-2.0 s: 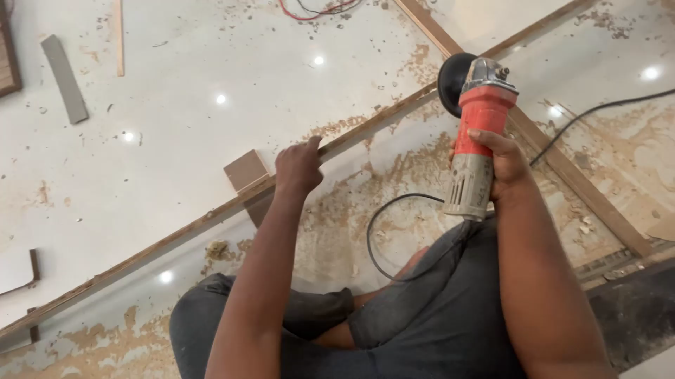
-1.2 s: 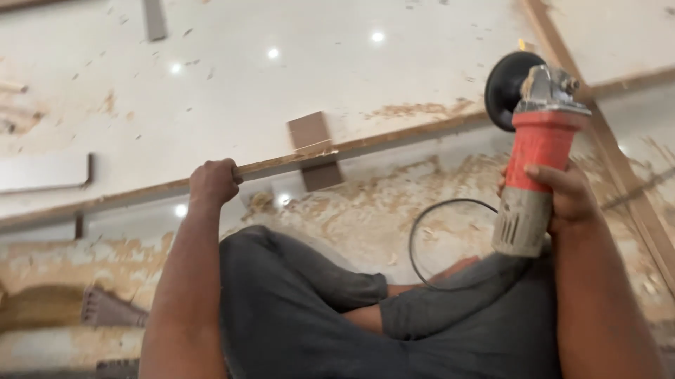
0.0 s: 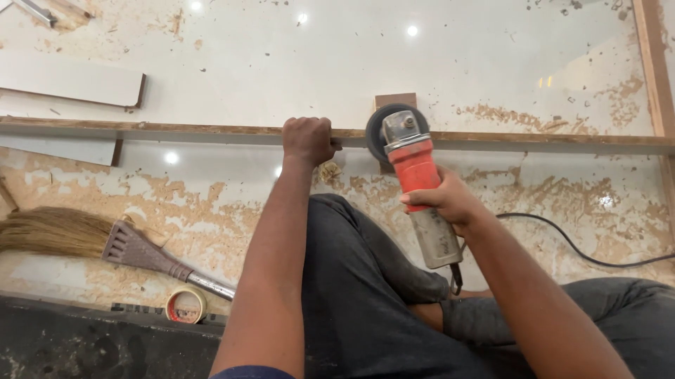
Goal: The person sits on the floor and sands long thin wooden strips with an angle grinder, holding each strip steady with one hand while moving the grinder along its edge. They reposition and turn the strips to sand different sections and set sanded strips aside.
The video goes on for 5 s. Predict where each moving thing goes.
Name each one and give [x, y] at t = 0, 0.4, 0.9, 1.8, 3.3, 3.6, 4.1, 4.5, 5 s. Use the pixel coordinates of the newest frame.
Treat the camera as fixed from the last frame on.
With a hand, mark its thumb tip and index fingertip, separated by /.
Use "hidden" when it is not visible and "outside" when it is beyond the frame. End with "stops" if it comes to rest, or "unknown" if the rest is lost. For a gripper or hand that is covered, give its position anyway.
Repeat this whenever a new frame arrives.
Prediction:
red and grey angle grinder: [416, 177] [410, 176] [453, 184] [555, 195] [501, 189] [557, 199] [639, 200] [629, 200] [496, 186]
long white laminated wooden strip: [316, 140] [315, 142] [319, 139] [328, 135] [345, 132] [356, 132] [366, 137] [363, 138] [356, 132]
left hand: [341, 145]/[323, 140] [339, 144]/[324, 140] [339, 143]/[325, 138] [340, 141]/[325, 136] [329, 131]/[330, 128] [329, 134]/[328, 128] [326, 139]/[321, 129] [325, 139]/[322, 128] [323, 138]/[317, 131]
right hand: [406, 198]/[410, 176] [396, 195]/[406, 177] [440, 198]/[445, 182] [541, 201]/[538, 194] [491, 197]/[491, 185] [543, 204]/[541, 195] [624, 199]/[618, 194] [616, 201]/[608, 196] [484, 200]/[484, 185]

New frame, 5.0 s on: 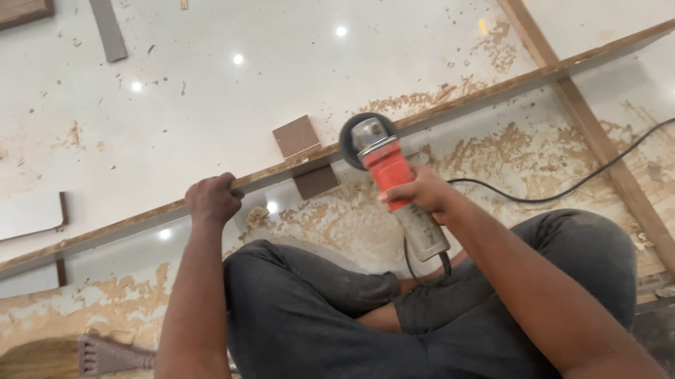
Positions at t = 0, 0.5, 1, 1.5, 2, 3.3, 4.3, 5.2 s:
red and grey angle grinder: [392, 180] [544, 136] [540, 126] [510, 146] [382, 203] [368, 184] [459, 170] [574, 137]
long white laminated wooden strip: [269, 176] [269, 176] [287, 171] [266, 168] [199, 205] [212, 195] [226, 189] [229, 191]
left hand: [240, 194]/[232, 191] [241, 195]/[235, 188] [390, 157]/[375, 117] [310, 161]/[308, 155] [221, 203]/[217, 200] [232, 195]/[226, 192] [240, 194]/[230, 191] [240, 197]/[227, 194]
right hand: [384, 198]/[385, 182] [528, 133]/[522, 134] [530, 134]/[523, 121] [501, 159]/[495, 141] [380, 226]/[375, 204] [357, 199]/[363, 184] [446, 180]/[448, 170] [561, 132]/[553, 135]

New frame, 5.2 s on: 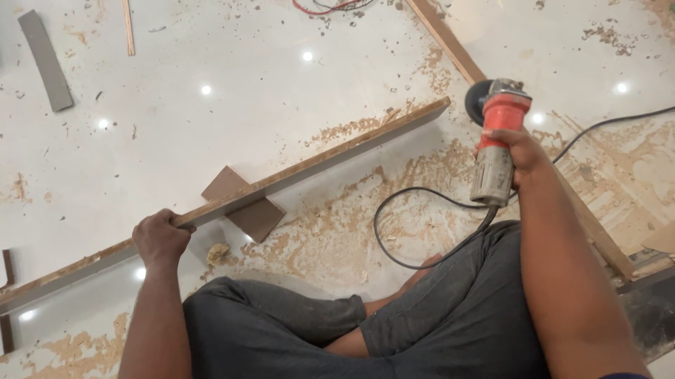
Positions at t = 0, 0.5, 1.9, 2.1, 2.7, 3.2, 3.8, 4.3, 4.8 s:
red and grey angle grinder: [499, 137] [475, 139] [344, 189] [417, 160] [337, 205] [276, 229] [193, 264] [193, 255] [281, 218]
long white laminated wooden strip: [190, 221] [189, 221] [178, 223] [173, 219] [129, 245] stops
left hand: [194, 226]/[178, 224] [192, 226]/[176, 225] [185, 221]/[171, 206] [185, 223]/[170, 205] [355, 278]/[325, 241] [325, 296]/[280, 259] [264, 284]/[254, 272] [256, 280]/[249, 267] [316, 281]/[308, 261]
right hand: [486, 134]/[482, 136] [467, 139]/[460, 141] [336, 203]/[338, 189] [407, 168]/[402, 164] [328, 227]/[327, 203] [266, 247]/[268, 226] [189, 284]/[191, 263] [188, 270]/[198, 255] [279, 244]/[283, 228]

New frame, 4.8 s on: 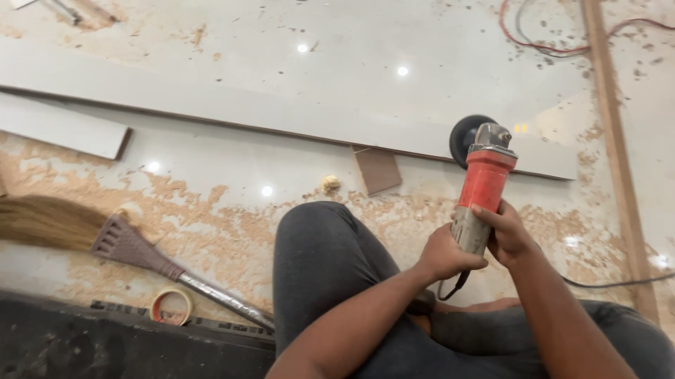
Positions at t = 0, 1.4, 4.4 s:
red and grey angle grinder: [482, 189] outside hidden
long white laminated wooden strip: [264, 111] [264, 111] [188, 93]
left hand: [481, 261]/[466, 240] [338, 103]/[339, 98] [128, 273]/[83, 283]
right hand: [473, 209]/[467, 199] outside [376, 142]/[381, 142]

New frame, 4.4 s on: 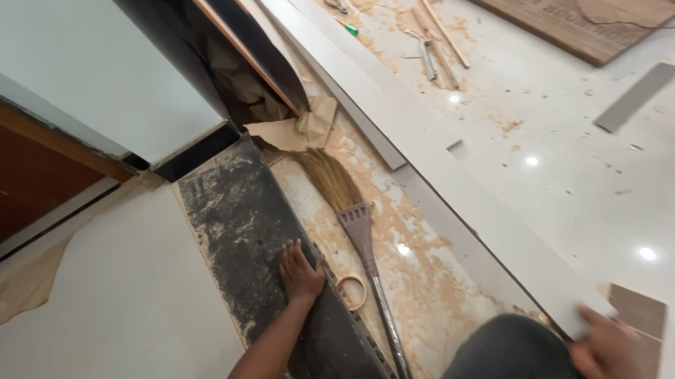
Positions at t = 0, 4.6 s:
left hand: [321, 256]/[296, 240] outside
right hand: [604, 324]/[604, 326] outside

